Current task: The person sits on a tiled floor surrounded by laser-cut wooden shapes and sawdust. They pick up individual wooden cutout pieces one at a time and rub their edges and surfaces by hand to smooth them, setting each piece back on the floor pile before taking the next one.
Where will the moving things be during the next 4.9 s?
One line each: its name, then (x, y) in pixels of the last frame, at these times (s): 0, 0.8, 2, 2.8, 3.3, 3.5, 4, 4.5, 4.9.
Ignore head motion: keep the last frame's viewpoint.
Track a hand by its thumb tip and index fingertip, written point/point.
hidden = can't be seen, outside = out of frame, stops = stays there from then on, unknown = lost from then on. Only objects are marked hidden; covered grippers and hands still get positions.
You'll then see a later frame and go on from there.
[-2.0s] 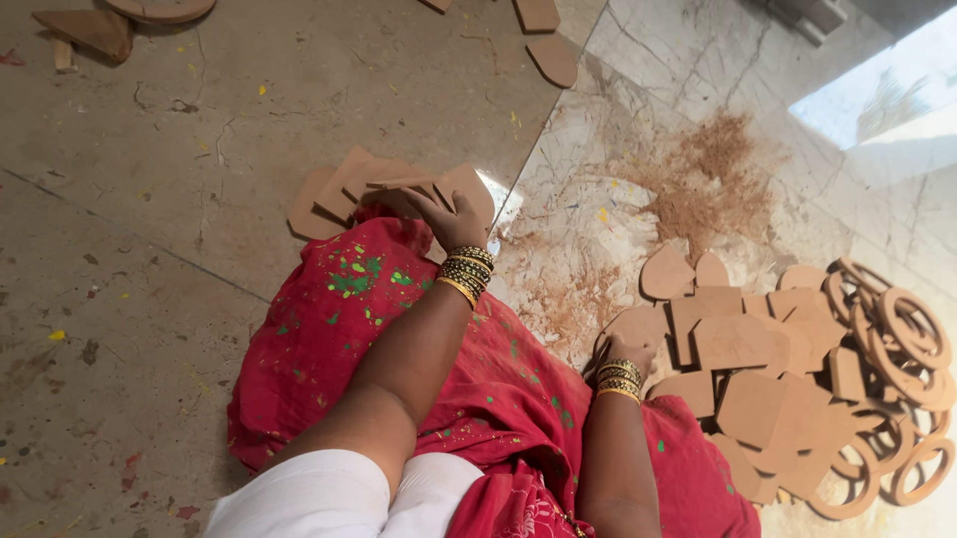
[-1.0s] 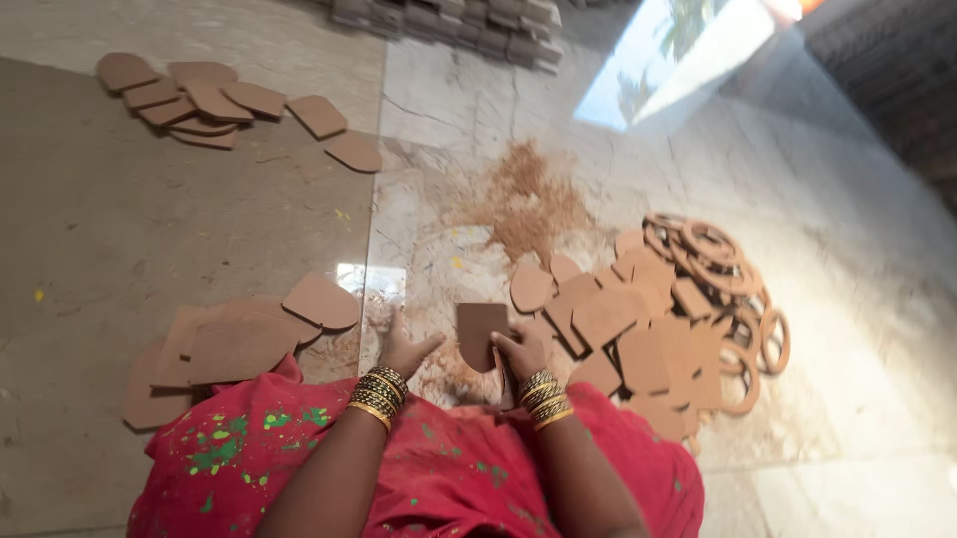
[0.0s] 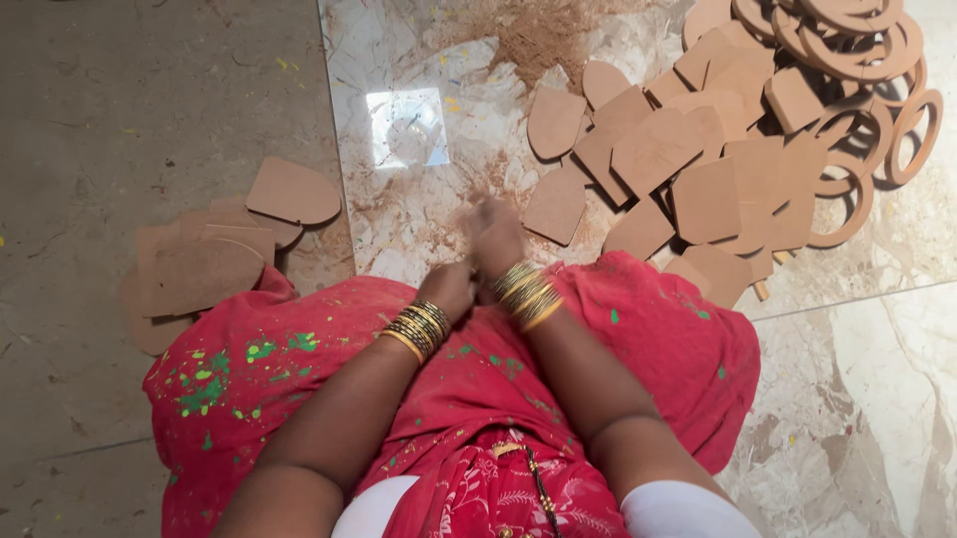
arch-shaped wooden cutout: hidden hidden hidden hidden (496, 259) (493, 253) (486, 238) (477, 265) (488, 224)
dark sandpaper piece: hidden hidden hidden hidden hidden hidden (507, 239) (499, 213) (497, 155)
left hand: (478, 275)/(479, 264) (481, 272)/(485, 257) (478, 267)/(485, 258) (481, 260)/(491, 241) (477, 271)/(494, 252) (485, 273)/(488, 268) (485, 261)/(480, 254) (489, 213)/(510, 210) (493, 180)/(511, 180)
right hand: (469, 214)/(478, 203) (477, 204)/(471, 198) (478, 199)/(486, 188) (474, 203)/(481, 198) (501, 183)/(508, 180) (460, 221)/(468, 209) (509, 181)/(503, 195) (480, 205)/(489, 190) (465, 164)/(474, 152)

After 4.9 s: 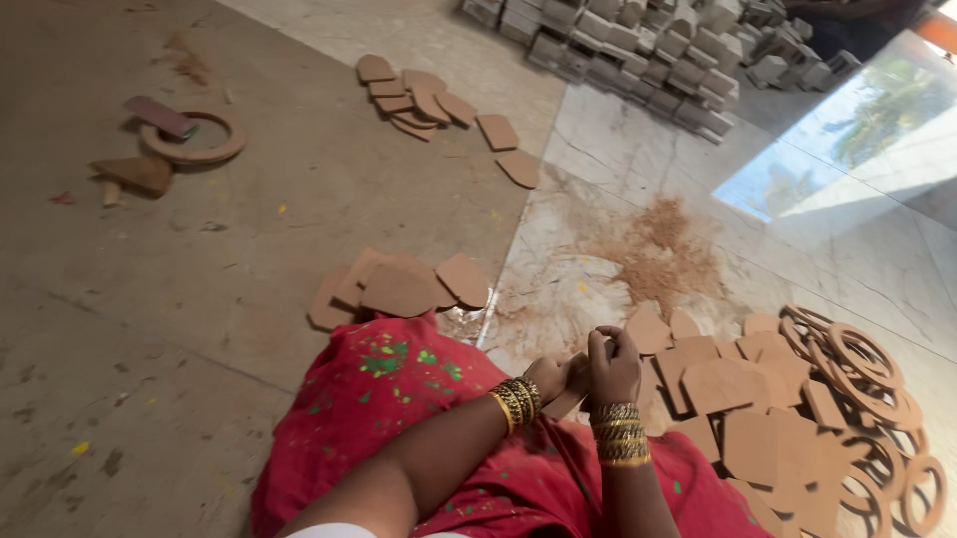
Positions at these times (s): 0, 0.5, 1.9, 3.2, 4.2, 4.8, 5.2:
arch-shaped wooden cutout: (567, 395) (563, 389) (514, 448) (559, 420) (541, 460) (528, 442) (537, 465)
dark sandpaper piece: (610, 344) (598, 334) hidden (594, 424) (583, 445) (588, 447) (592, 449)
left hand: (589, 363)/(597, 371) (567, 340)/(569, 356) (530, 407)/(524, 422) (563, 411)/(565, 399) (550, 431)/(549, 438) (546, 413)/(552, 423) (555, 433)/(561, 446)
right hand: (587, 338)/(592, 335) (580, 326)/(588, 320) (567, 393)/(564, 384) (620, 368)/(610, 366) (597, 390)/(598, 373) (584, 405)/(580, 389) (607, 404)/(602, 385)

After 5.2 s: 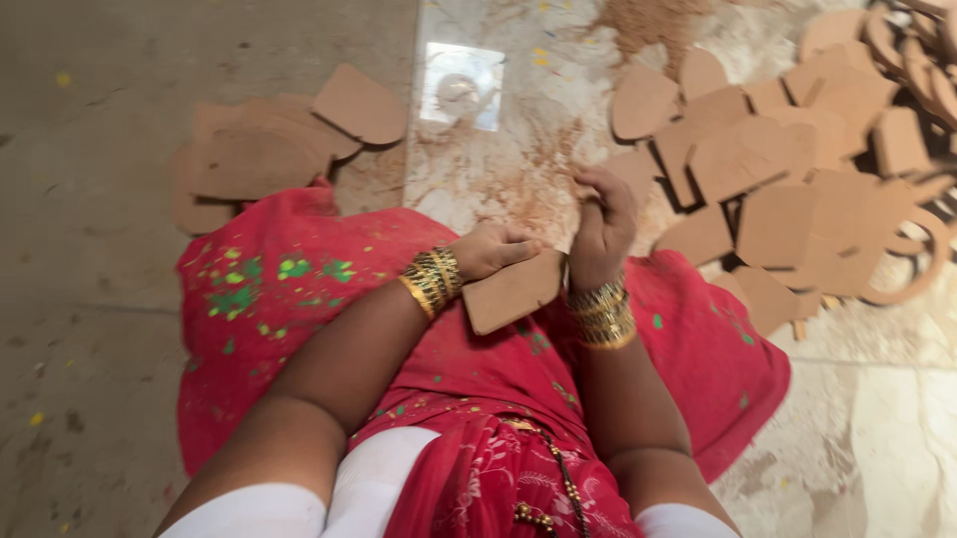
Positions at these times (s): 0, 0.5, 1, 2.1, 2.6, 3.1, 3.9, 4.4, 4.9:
arch-shaped wooden cutout: (514, 290) (445, 136) (290, 57) stops
arch-shaped wooden cutout: (632, 175) (632, 175) (632, 175) (626, 182) (459, 149) (456, 154) (521, 191) (512, 196) (520, 207)
dark sandpaper piece: (574, 262) (568, 227) (552, 207) (590, 214) (600, 186) (498, 225) hidden hidden hidden
left hand: (536, 246)/(548, 254) (417, 133)/(413, 134) (518, 203)/(527, 175) (510, 195)/(501, 167) (500, 167)/(476, 145) (472, 152)/(415, 136) (513, 170)/(524, 171) (511, 180)/(522, 182) (520, 187)/(531, 185)
right hand: (590, 203)/(581, 182) (583, 183)/(579, 178) (584, 177)/(562, 183) (591, 185)/(657, 163) (586, 184)/(605, 171) (492, 195)/(509, 146) (531, 184)/(571, 143) (528, 178)/(555, 150) (536, 170)/(554, 153)

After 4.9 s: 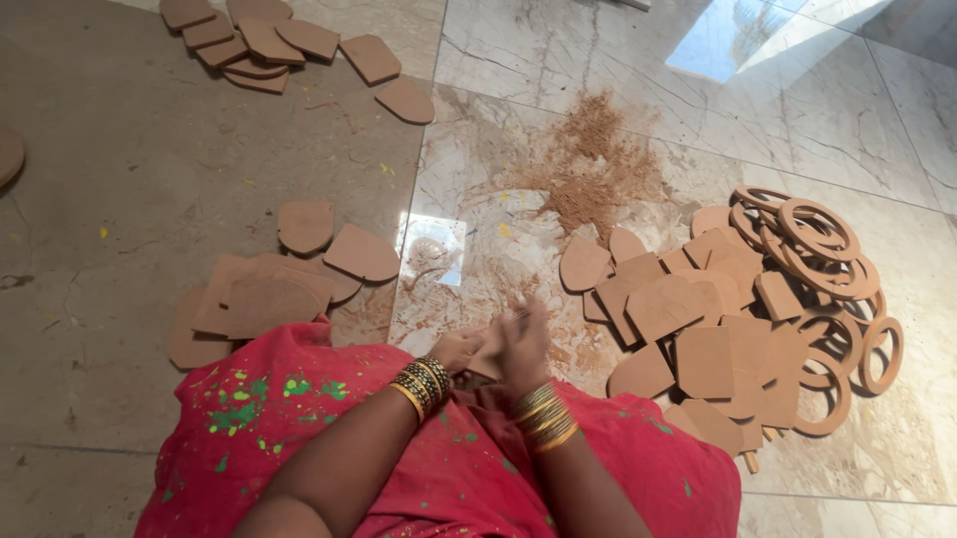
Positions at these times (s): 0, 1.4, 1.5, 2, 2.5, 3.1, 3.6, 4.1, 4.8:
arch-shaped wooden cutout: (487, 351) (486, 372) (489, 359) (488, 327) (460, 310) (505, 363) (488, 370) (487, 376) (473, 370)
dark sandpaper piece: hidden (526, 337) (535, 330) (537, 329) (489, 346) (530, 335) (531, 313) hidden hidden
left hand: (487, 335)/(496, 333) (483, 347)/(493, 347) (473, 332)/(484, 332) (463, 308)/(465, 299) (445, 303)/(447, 297) (495, 334)/(504, 330) (490, 332)/(497, 329) (490, 336)/(501, 343) (489, 326)/(498, 324)
right hand: (502, 319)/(516, 306) (516, 345)/(514, 323) (521, 337)/(526, 312) (514, 330)/(527, 308) (480, 339)/(496, 318) (528, 305)/(528, 299) (516, 308)/(529, 295) (508, 310)/(519, 294) (489, 332)/(501, 301)

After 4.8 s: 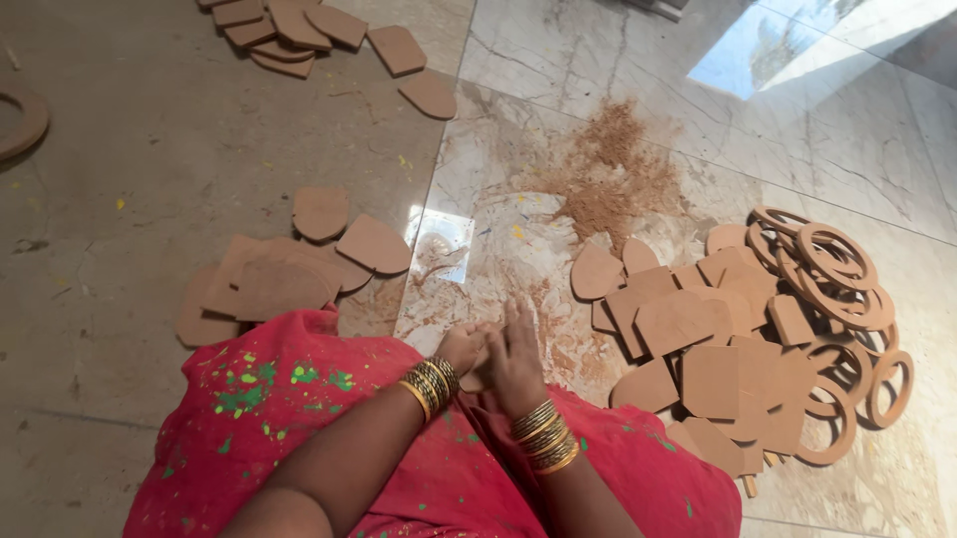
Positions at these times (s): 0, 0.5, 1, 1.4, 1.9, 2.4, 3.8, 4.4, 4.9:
arch-shaped wooden cutout: (477, 371) (476, 377) (476, 384) (475, 389) (485, 387) (481, 386) (417, 274) (372, 247) (372, 247)
dark sandpaper piece: hidden hidden hidden hidden hidden hidden (542, 368) (526, 369) (635, 402)
left hand: (496, 328)/(505, 326) (503, 336)/(521, 342) (502, 336)/(517, 340) (500, 347)/(514, 350) (497, 351)/(515, 352) (493, 349)/(513, 352) (402, 263)/(380, 254) (426, 272)/(386, 250) (448, 286)/(423, 265)
right hand: (497, 335)/(511, 304) (483, 350)/(486, 332) (476, 357)/(481, 345) (495, 342)/(503, 331) (496, 337)/(507, 326) (490, 336)/(489, 328) (549, 319)/(536, 323) (538, 338)/(532, 329) (646, 329)/(666, 329)

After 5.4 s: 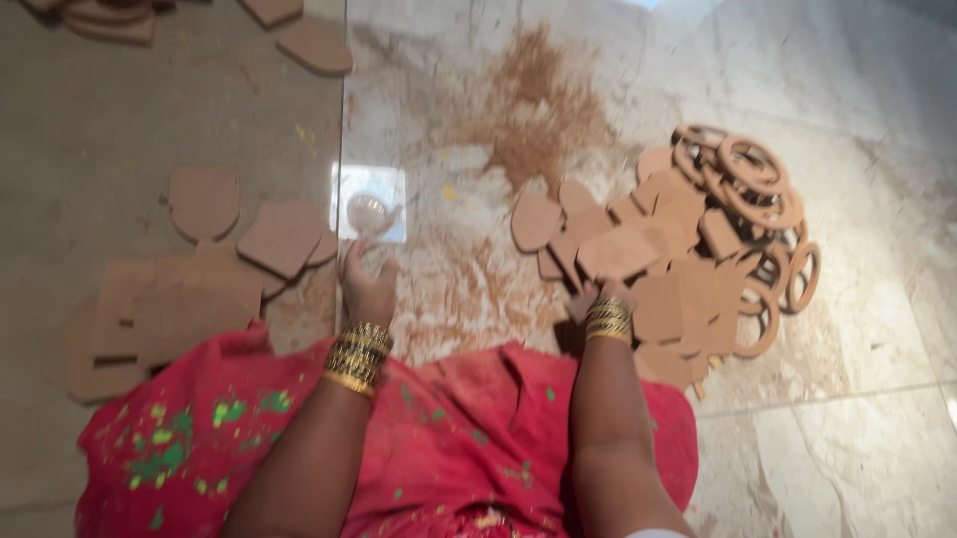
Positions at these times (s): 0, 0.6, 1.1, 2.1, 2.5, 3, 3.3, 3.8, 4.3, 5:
elongated tapered wooden cutout: (618, 253) (482, 271) (457, 330) (452, 343) (454, 337) (452, 340) (461, 332) (461, 336) (459, 339) (467, 344)
dark sandpaper piece: (580, 305) (530, 310) (509, 297) (450, 292) (462, 286) (457, 290) hidden hidden hidden hidden
left hand: (393, 262)/(361, 238) (441, 269)/(413, 238) (459, 325)/(452, 311) (443, 338)/(451, 330) (437, 345)/(450, 335) (439, 345)/(453, 335) (437, 347)/(448, 334) (439, 346)/(452, 336) (438, 348)/(447, 341) (437, 352)/(442, 350)
right hand: (598, 266)/(597, 272) (514, 286)/(513, 280) (513, 253)/(498, 263) (439, 285)/(448, 284) (449, 277)/(449, 286) (444, 280)/(444, 290) (460, 265)/(457, 281) (461, 261)/(455, 275) (458, 262)/(454, 281) (471, 268)/(472, 284)

